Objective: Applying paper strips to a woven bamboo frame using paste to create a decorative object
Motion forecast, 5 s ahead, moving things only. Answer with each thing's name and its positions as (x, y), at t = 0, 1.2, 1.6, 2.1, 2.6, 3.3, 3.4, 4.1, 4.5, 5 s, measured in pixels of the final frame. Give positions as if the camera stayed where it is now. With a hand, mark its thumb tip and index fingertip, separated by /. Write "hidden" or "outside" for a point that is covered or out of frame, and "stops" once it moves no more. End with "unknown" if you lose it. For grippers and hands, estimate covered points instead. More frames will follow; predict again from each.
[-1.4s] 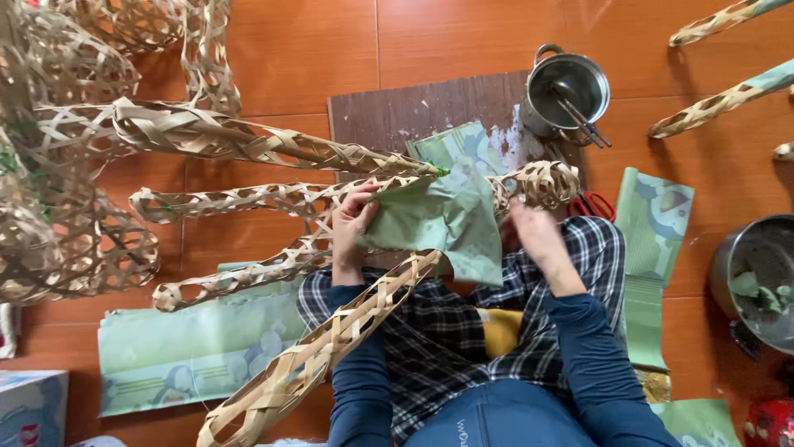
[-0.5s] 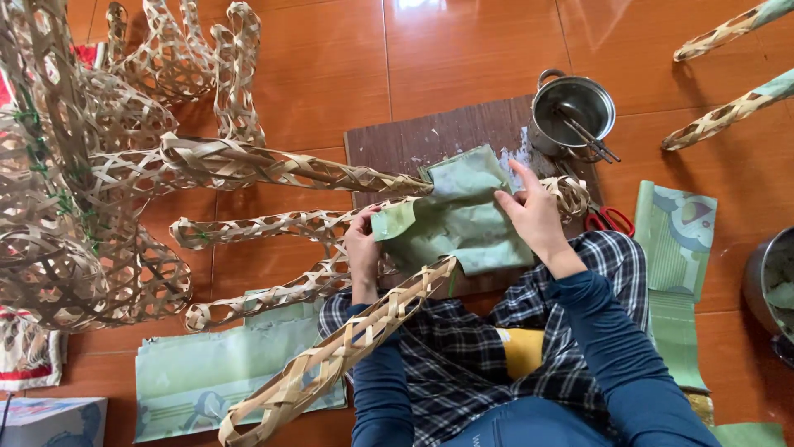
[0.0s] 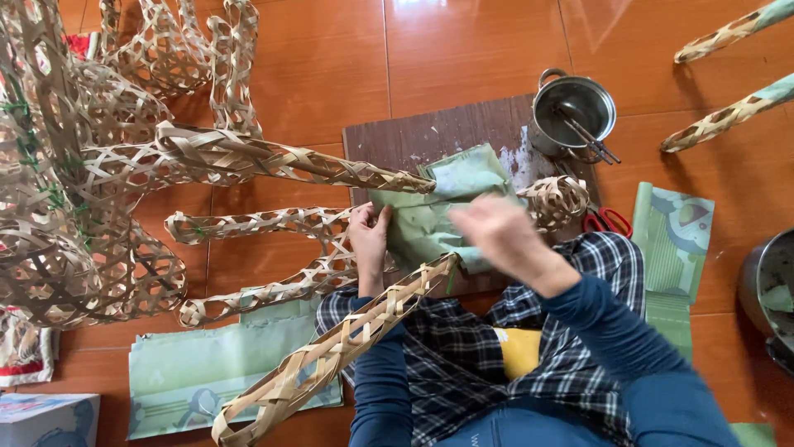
woven bamboo horse frame: (395, 231) (397, 218) (394, 223) (397, 209) (396, 221) (400, 235) (401, 242) (420, 253) stops
green patterned paper sheet: (437, 227) (428, 222) (433, 217) (437, 205) (431, 200) (443, 229) (438, 244) (463, 257) (455, 261) (463, 262)
left hand: (393, 205)/(387, 215) (410, 164)/(397, 157) (418, 203)/(420, 190) (414, 180)/(420, 181) (411, 170)/(410, 181) (426, 216)/(408, 192) (445, 224)/(432, 197) (446, 262)/(450, 226) (450, 244)/(446, 223) (459, 239)/(462, 215)
right hand: (452, 226)/(449, 207) (438, 245)/(430, 203) (438, 238)/(426, 192) (441, 218)/(457, 171) (441, 201)/(470, 170) (455, 250)/(477, 196) (459, 269)/(479, 211) (476, 214)/(487, 225) (465, 254)/(463, 224) (475, 196)/(439, 203)

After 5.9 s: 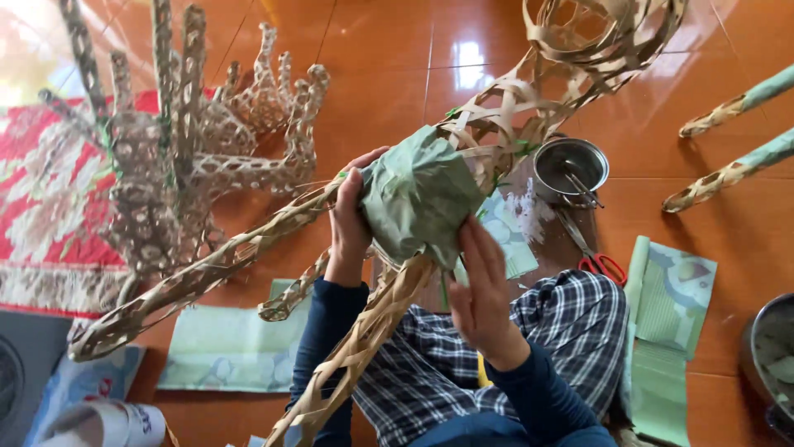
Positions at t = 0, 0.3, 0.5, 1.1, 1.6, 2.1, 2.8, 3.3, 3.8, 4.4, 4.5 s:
woven bamboo horse frame: (416, 223) (412, 235) (408, 242) (412, 250) (407, 246) (389, 210) (413, 213) (375, 166) (363, 176) stops
green patterned paper sheet: (419, 199) (410, 218) (402, 227) (408, 238) (401, 234) (363, 173) (379, 200) (334, 167) stops
green patterned paper sheet: (502, 233) (502, 233) (502, 233) (502, 233) (502, 233) (502, 233) (502, 233) (502, 233) (467, 236) (467, 244) (467, 244)
left hand: (361, 175)/(388, 151) (355, 199)/(381, 177) (346, 209)/(371, 191) (354, 213)/(380, 194) (346, 214)/(372, 192) (343, 221)/(370, 201) (339, 214)/(361, 197) (357, 226)/(362, 224) (461, 292)/(461, 287) (464, 284)/(450, 275) (460, 284)/(448, 269)
right hand: (451, 284)/(460, 227) (443, 274)/(453, 230) (434, 272)/(444, 237) (459, 248)/(472, 235) (441, 255)/(441, 247) (461, 251)/(468, 203) (476, 282)/(465, 288) (401, 215)/(417, 207) (471, 259)/(468, 239) (485, 258)/(481, 268) (488, 244)/(484, 255)

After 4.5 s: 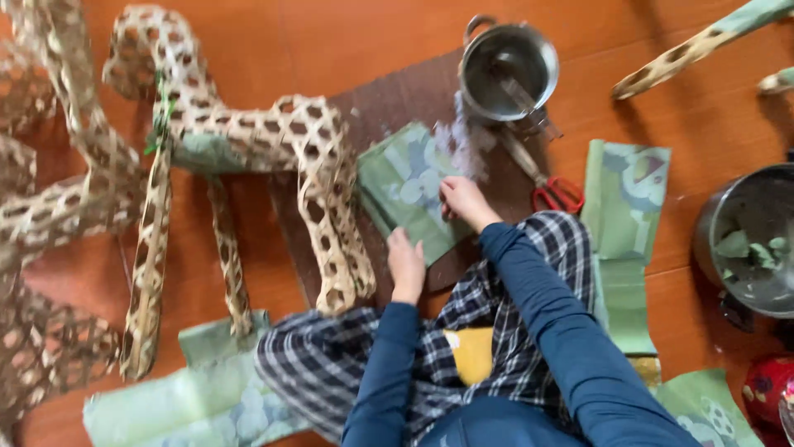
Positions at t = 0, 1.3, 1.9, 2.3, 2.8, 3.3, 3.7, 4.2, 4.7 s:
green patterned paper sheet: (416, 189) (426, 179) (422, 172) (424, 169) (428, 175) (421, 174) (425, 174) (422, 171) (415, 172)
pair of chopsticks: (528, 107) (488, 113) (395, 183) (416, 255) (468, 255) (439, 167) (497, 81) (485, 101) (420, 149)
left hand: (421, 244)/(404, 232) (403, 229)/(383, 211) (402, 225)/(404, 218) (397, 217)/(403, 213) (401, 222)/(401, 215) (400, 222)/(398, 215) (402, 222)/(399, 213) (402, 216)/(401, 220) (400, 222)/(409, 229)
right hand: (440, 185)/(439, 199) (502, 151)/(497, 133) (441, 214)/(418, 193) (446, 293)/(435, 273) (469, 279)/(459, 278) (443, 195)/(440, 192) (515, 118)/(518, 121) (506, 134)/(499, 124) (460, 188)/(438, 167)

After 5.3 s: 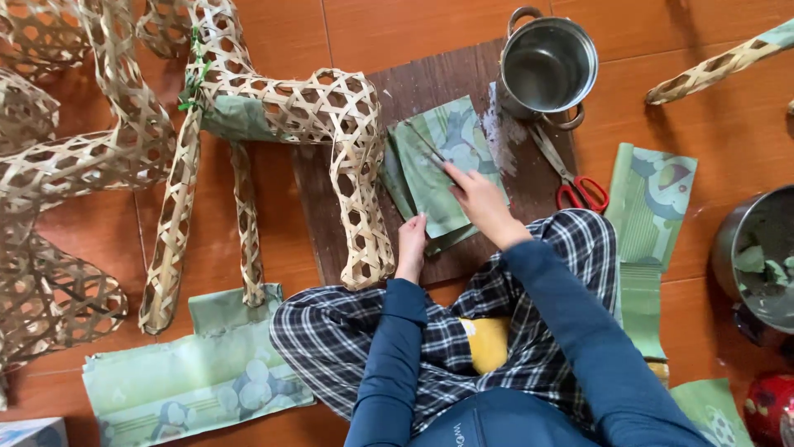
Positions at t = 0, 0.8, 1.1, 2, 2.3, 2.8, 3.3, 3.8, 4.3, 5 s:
woven bamboo horse frame: (279, 112) (279, 112) (279, 112) (279, 112) (279, 112) (279, 112) (279, 112) (279, 112) (279, 112) (308, 124)
green patterned paper sheet: (447, 161) (451, 163) (450, 162) (454, 168) (461, 185) (412, 382) (394, 231) (390, 186) (386, 182) (387, 164)
pair of chopsticks: (428, 147) (478, 167) (488, 117) (537, 111) stops
left hand: (422, 213)/(430, 219) (422, 212)/(429, 216) (422, 210)/(430, 215) (425, 209)/(429, 211) (420, 244)/(417, 229) (391, 230)/(393, 214) (368, 209)/(370, 196) (371, 164)/(370, 149) (380, 162)/(377, 148) (377, 165)/(377, 148)
right hand: (452, 193)/(442, 168) (504, 191)/(502, 180) (497, 155)/(498, 146) (446, 238)/(449, 210) (452, 223)/(444, 220) (450, 317)/(409, 336) (404, 143)/(387, 116) (398, 109)/(398, 65) (369, 161)/(388, 127) (393, 148)/(428, 126)

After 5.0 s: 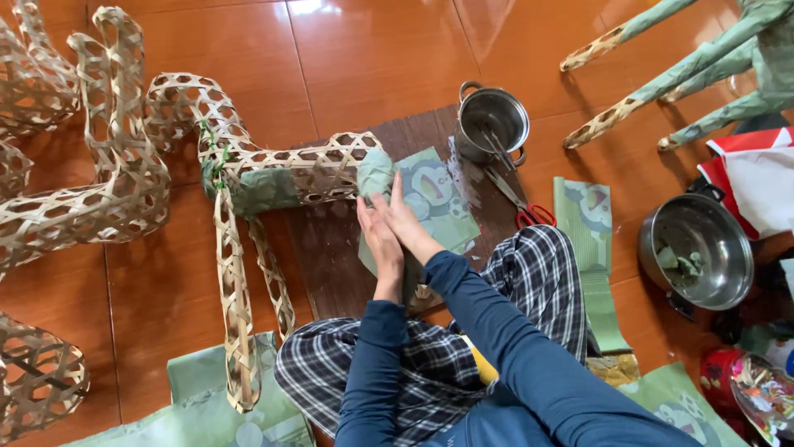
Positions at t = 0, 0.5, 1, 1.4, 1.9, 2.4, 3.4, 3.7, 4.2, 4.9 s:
woven bamboo horse frame: (304, 176) (302, 178) (304, 176) (302, 177) (294, 176) (284, 173) (264, 194) stops
green patterned paper sheet: (380, 205) (392, 215) (396, 220) (395, 214) (390, 208) (384, 212) (353, 245) stops
green patterned paper sheet: (434, 199) (434, 199) (434, 199) (434, 199) (434, 199) (434, 199) (410, 212) (403, 220) (415, 212) (415, 214)
pair of chopsticks: (500, 150) (500, 150) (500, 150) (500, 150) (500, 150) (500, 150) (500, 150) (500, 150) (482, 142) (480, 177)
left hand: (370, 207)/(361, 195) (393, 208)/(364, 198) (387, 212)/(368, 207) (380, 212)/(375, 213) (394, 212)/(355, 205) (383, 209)/(352, 201) (427, 276)/(423, 265) (414, 271)/(397, 262) (394, 264)/(380, 247) (394, 262)/(372, 246)
right hand: (371, 195)/(397, 172) (431, 244)/(419, 230) (406, 220)/(409, 219) (394, 209)/(394, 214) (402, 212)/(386, 205) (350, 180)/(358, 150) (409, 247)/(404, 238) (401, 251)/(396, 214) (495, 162)/(494, 154) (493, 207)/(484, 196)

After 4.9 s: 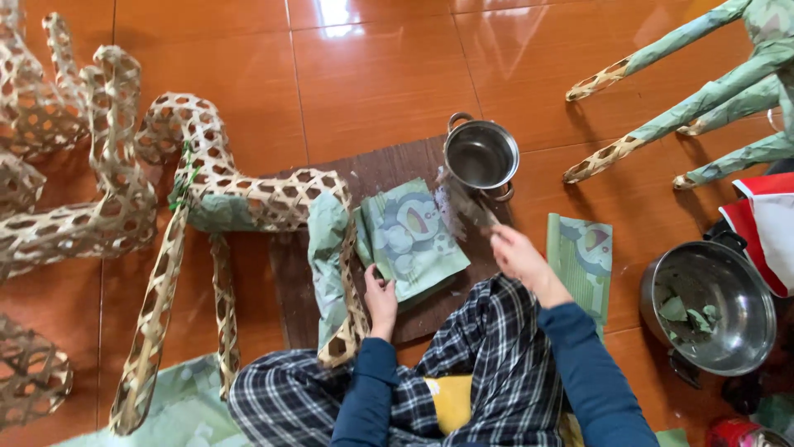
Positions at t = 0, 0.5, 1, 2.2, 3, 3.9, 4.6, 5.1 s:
green patterned paper sheet: (221, 212) (221, 212) (221, 212) (221, 212) (221, 212) (221, 212) (221, 212) (230, 194)
green patterned paper sheet: (328, 261) (328, 261) (328, 261) (328, 261) (328, 261) (328, 261) (328, 261) (344, 215)
green patterned paper sheet: (416, 238) (414, 236) (421, 232) (425, 235) (427, 237) (430, 236) (431, 256) (461, 250)
pair of chopsticks: (478, 209) (387, 218) (438, 294) (477, 174) (456, 266) (491, 181) (491, 200) (491, 200)
left hand: (392, 282)/(373, 264) (390, 285)/(392, 282) (387, 276)/(389, 273) (393, 271)/(388, 273) (387, 274)/(393, 271) (401, 270)/(403, 269) (267, 400)/(271, 390) (186, 312)/(167, 305)
right hand: (491, 240)/(485, 228) (425, 249)/(414, 229) (452, 322)/(447, 317) (492, 181)/(497, 185) (495, 261)/(493, 264) (505, 178)/(487, 179) (465, 278)/(469, 272) (494, 253)/(500, 243)

